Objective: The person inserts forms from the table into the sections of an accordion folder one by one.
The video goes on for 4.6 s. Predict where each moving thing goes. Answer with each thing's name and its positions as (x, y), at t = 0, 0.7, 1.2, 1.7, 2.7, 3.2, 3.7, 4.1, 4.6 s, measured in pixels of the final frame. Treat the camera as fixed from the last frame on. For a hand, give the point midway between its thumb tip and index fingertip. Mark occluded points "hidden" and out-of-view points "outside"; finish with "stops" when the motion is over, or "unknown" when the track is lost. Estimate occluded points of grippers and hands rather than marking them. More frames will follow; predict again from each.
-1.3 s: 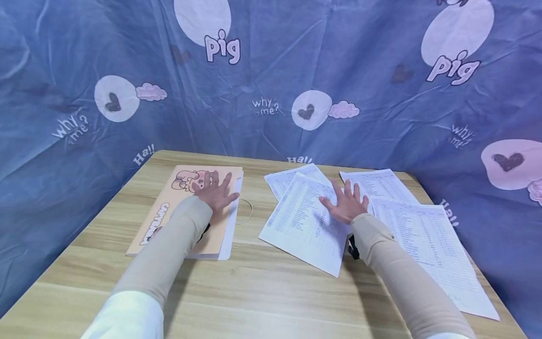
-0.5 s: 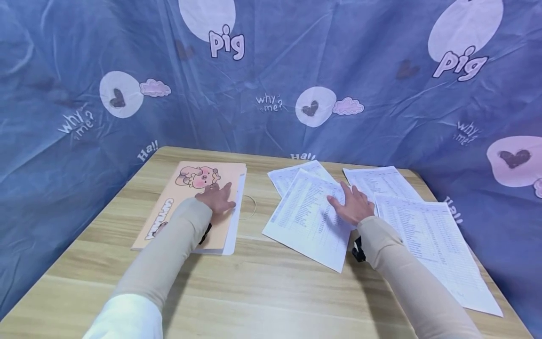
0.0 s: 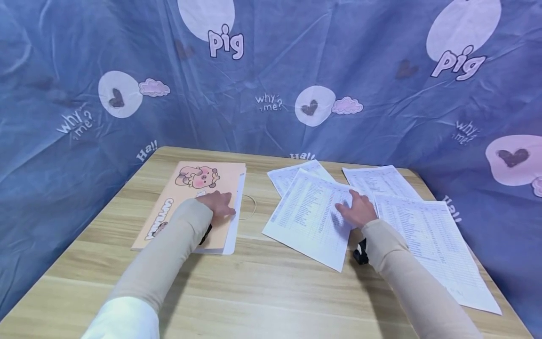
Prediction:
right hand: (352, 198) (357, 216) (354, 221) (354, 221) (357, 219) (355, 219) (353, 219) (351, 223) (350, 224)

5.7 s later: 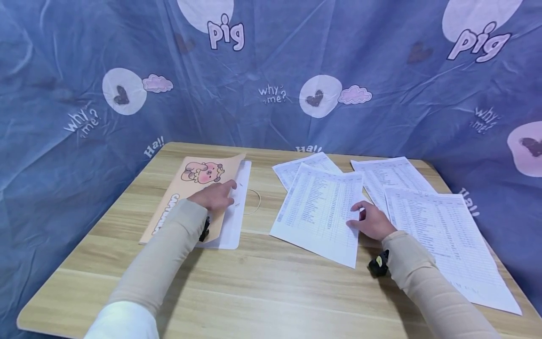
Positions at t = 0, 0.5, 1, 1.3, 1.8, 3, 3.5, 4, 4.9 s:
white printed form: (319, 211) (320, 210) (319, 209) (320, 207) (321, 205) (324, 195) (318, 196) (313, 194) (298, 193)
left hand: (238, 195) (234, 187) (228, 180) (225, 178) (221, 175) (211, 166) (208, 163) (204, 162) (201, 160)
right hand: (358, 218) (357, 214) (358, 208) (359, 204) (360, 200) (362, 191) (357, 191) (352, 189) (336, 188)

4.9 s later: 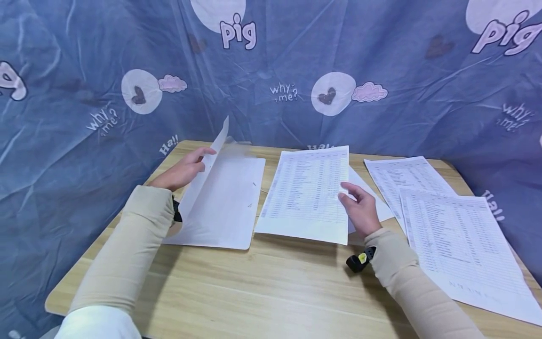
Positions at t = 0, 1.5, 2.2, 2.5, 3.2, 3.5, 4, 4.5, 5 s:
white printed form: (308, 193) (293, 193) stops
right hand: (347, 188) (331, 186) stops

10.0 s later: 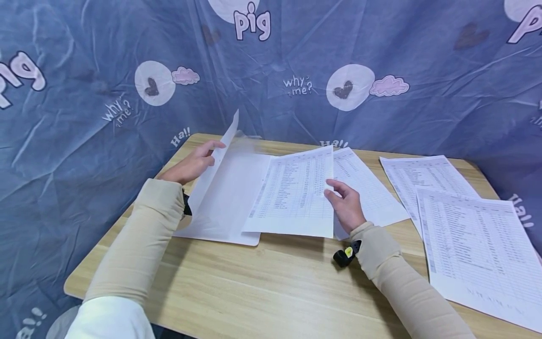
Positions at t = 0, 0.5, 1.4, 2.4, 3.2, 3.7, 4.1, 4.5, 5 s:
white printed form: (295, 192) (294, 190) (296, 188) (295, 189) (292, 190) (288, 190) (284, 191) stops
right hand: (332, 186) (333, 184) (335, 182) (334, 182) (330, 183) (327, 183) (321, 184) stops

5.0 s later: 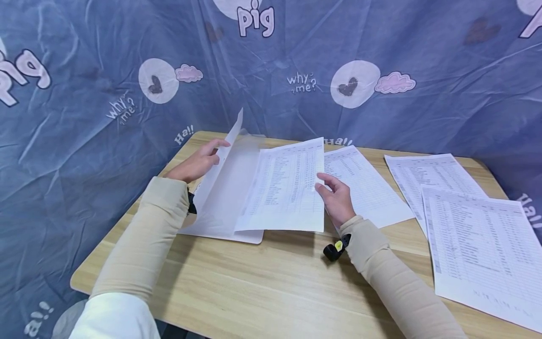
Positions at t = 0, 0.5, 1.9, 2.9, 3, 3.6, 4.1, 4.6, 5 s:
white printed form: (285, 186) (284, 185) (271, 188) (256, 191) (256, 191) (251, 191) (249, 192) (244, 192) (241, 192)
right hand: (323, 180) (321, 179) (307, 182) (290, 183) (290, 183) (287, 186) (284, 183) (278, 185) (273, 186)

